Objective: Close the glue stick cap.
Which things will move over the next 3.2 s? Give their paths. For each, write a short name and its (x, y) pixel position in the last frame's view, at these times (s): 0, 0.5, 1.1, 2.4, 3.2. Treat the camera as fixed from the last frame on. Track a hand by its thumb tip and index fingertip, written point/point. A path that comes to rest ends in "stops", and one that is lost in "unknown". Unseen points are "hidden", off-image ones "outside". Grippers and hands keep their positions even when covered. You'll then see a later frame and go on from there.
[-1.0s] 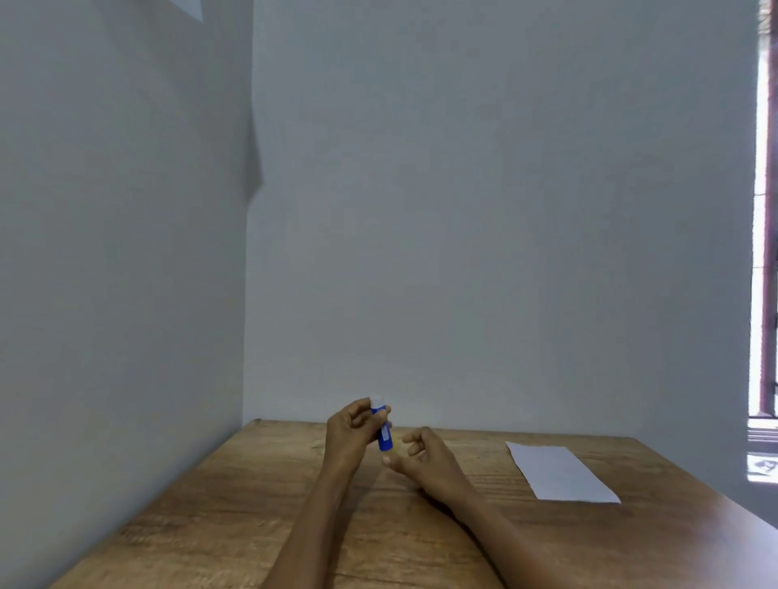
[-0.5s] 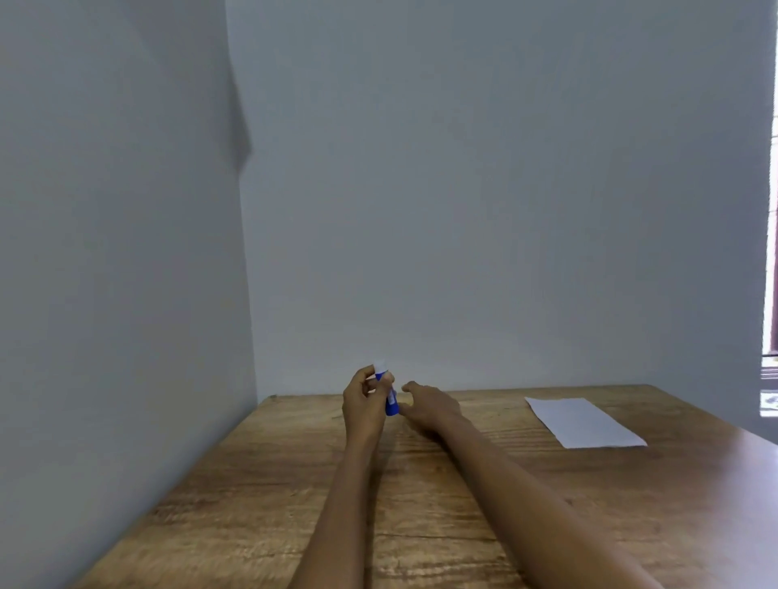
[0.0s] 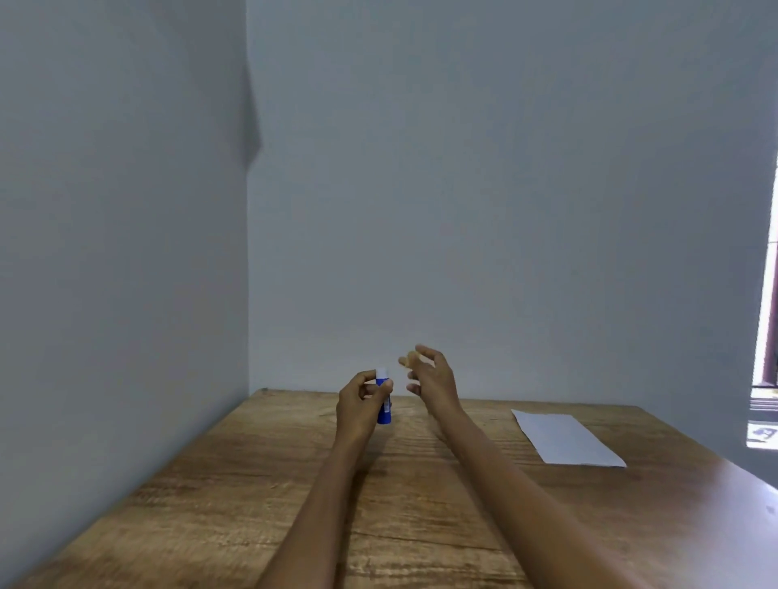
blue glue stick: (383, 401) (394, 406) (397, 413) (397, 412) (443, 407)
yellow glue stick cap: (412, 358) (403, 367) (402, 377) (401, 379) (444, 379)
left hand: (390, 381)/(383, 376) (402, 387)/(402, 385) (408, 394)/(408, 390) (402, 396)/(385, 371) (421, 377)/(428, 392)
right hand: (410, 353)/(413, 349) (403, 360)/(405, 364) (400, 372)/(401, 370) (394, 382)/(399, 370) (436, 405)/(442, 396)

